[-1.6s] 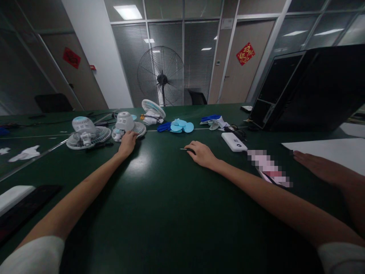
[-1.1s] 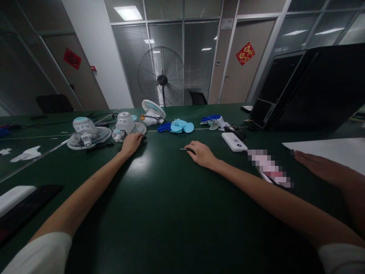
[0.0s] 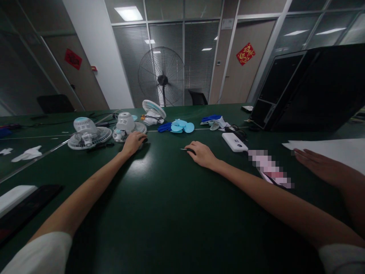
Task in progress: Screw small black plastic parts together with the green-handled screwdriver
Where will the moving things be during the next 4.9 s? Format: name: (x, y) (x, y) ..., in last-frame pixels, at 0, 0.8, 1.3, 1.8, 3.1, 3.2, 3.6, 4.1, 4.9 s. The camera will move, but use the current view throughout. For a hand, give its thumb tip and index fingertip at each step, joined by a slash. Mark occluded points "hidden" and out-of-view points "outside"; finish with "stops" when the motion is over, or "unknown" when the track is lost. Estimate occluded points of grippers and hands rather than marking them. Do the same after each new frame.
green-handled screwdriver: (189, 150) (189, 150) (189, 150) (189, 150) (187, 175) (187, 177) (189, 177) (189, 171) (187, 178)
left hand: (146, 139)/(148, 138) (141, 136)/(142, 134) (144, 138)/(144, 136) (144, 139)/(144, 137) (171, 181)/(173, 178) stops
right hand: (189, 152)/(185, 149) (189, 153)/(184, 149) (189, 152)/(184, 149) (188, 152)/(184, 149) (183, 176)/(179, 176) (182, 178)/(179, 177) (184, 179)/(180, 178) (182, 169)/(177, 167) (181, 178)/(178, 178)

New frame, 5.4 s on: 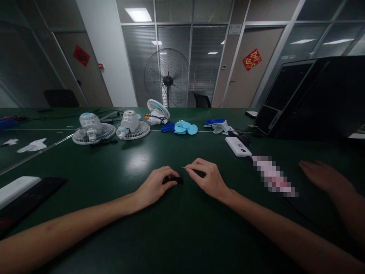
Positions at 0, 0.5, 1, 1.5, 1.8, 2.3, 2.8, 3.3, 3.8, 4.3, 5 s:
green-handled screwdriver: (196, 172) (198, 168) (198, 169) (198, 170) (198, 169) (198, 169) (197, 170) (197, 171) (197, 169) (199, 155) (195, 156)
small black plastic part: (175, 180) (141, 149) (123, 143) hidden hidden hidden hidden hidden hidden hidden hidden
small black plastic part: hidden hidden hidden hidden hidden hidden hidden hidden hidden (155, 146) (178, 155)
left hand: (176, 183)/(181, 178) (143, 149)/(145, 147) (125, 146)/(126, 141) (121, 146)/(120, 145) (117, 146)/(118, 146) (119, 141)/(120, 141) (126, 140)/(129, 140) (126, 143)/(129, 140) (128, 144)/(129, 141) (156, 149)/(158, 144) (179, 157)/(182, 147)
right hand: (188, 170)/(183, 169) (191, 166)/(187, 164) (191, 168)/(187, 166) (191, 168)/(187, 166) (191, 168)/(187, 166) (191, 167)/(186, 167) (190, 169)/(185, 169) (189, 170)/(184, 170) (190, 167)/(186, 167) (195, 154)/(193, 154) (191, 156)/(189, 156)

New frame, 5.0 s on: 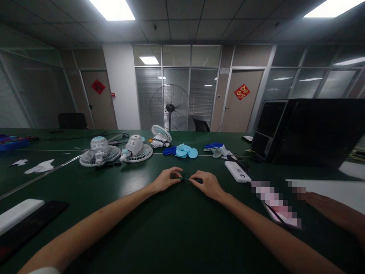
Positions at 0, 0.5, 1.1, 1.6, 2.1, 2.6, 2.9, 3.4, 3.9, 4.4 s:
small black plastic part: (179, 180) (179, 179) (180, 181) (176, 180) (179, 181) (181, 183) (172, 174) (150, 166) hidden hidden
tiny green circuit board: (182, 179) (182, 180) (182, 191) (182, 191) hidden hidden hidden hidden hidden hidden
left hand: (180, 182)/(183, 172) (181, 182)/(183, 172) (181, 182)/(183, 177) (179, 184)/(182, 181) (183, 194)/(183, 194) (179, 184)/(182, 182) (174, 177)/(176, 177) (153, 167)/(154, 168) (142, 160)/(142, 160) (140, 160)/(142, 159)
right hand: (192, 181)/(189, 180) (189, 181)/(187, 182) (190, 176)/(187, 175) (194, 173)/(191, 173) (194, 174)/(192, 173) (194, 174)/(191, 174) stops

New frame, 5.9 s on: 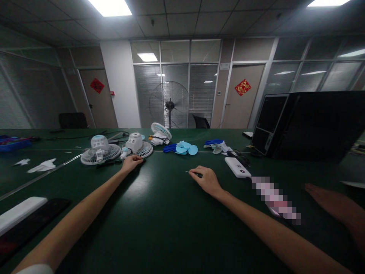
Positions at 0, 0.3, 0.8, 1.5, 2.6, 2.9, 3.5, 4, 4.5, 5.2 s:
small black plastic part: hidden (143, 160) (177, 177) (180, 179) (177, 176) (147, 162) (139, 160) hidden hidden hidden
left hand: (143, 161)/(142, 161) (146, 161)/(145, 161) (177, 178)/(179, 176) (179, 181)/(180, 179) (175, 178)/(177, 176) (149, 164)/(150, 162) (140, 163)/(140, 161) (139, 158)/(139, 160) (144, 157)/(144, 158) (146, 159)/(146, 159)

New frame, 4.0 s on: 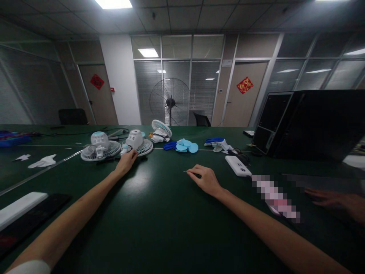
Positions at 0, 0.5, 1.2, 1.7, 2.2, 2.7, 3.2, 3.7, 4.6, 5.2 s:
green-handled screwdriver: (195, 175) (194, 174) (194, 175) (195, 175) (196, 194) (202, 222) (203, 222) (205, 209) (199, 182) (201, 179)
small black plastic part: hidden hidden hidden (143, 157) (163, 178) (175, 216) (175, 216) (178, 216) (148, 182) (152, 186)
left hand: (139, 155)/(139, 157) (144, 155)/(145, 155) (146, 156)/(146, 156) (147, 157)/(147, 157) (164, 180)/(164, 178) (180, 223)/(183, 216) (180, 223)/(183, 218) (180, 223)/(184, 217) (151, 194)/(152, 176) (153, 200)/(153, 179)
right hand: (190, 174)/(186, 172) (190, 174)/(186, 172) (189, 174)/(186, 172) (190, 175)/(186, 173) (189, 196)/(185, 193) (197, 226)/(188, 220) (199, 225)/(190, 222) (197, 210)/(191, 205) (199, 183)/(195, 178) (199, 180)/(196, 176)

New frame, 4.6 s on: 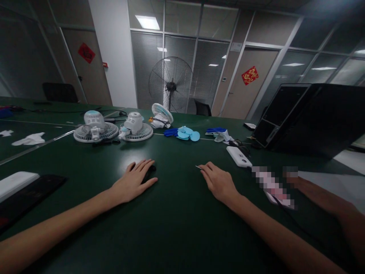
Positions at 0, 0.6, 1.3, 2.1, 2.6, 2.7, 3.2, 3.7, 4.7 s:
small black plastic part: (152, 168) (154, 171) (149, 173) (112, 151) (114, 150) stops
small black plastic part: hidden hidden hidden hidden hidden (107, 146) (139, 160) hidden hidden
left hand: (156, 180)/(155, 162) (157, 186)/(157, 165) (159, 187)/(157, 166) (119, 153)/(119, 143) (108, 151)/(114, 142) (107, 149)/(112, 143) (139, 166)/(141, 153) (148, 173)/(153, 158) (113, 148)/(113, 147)

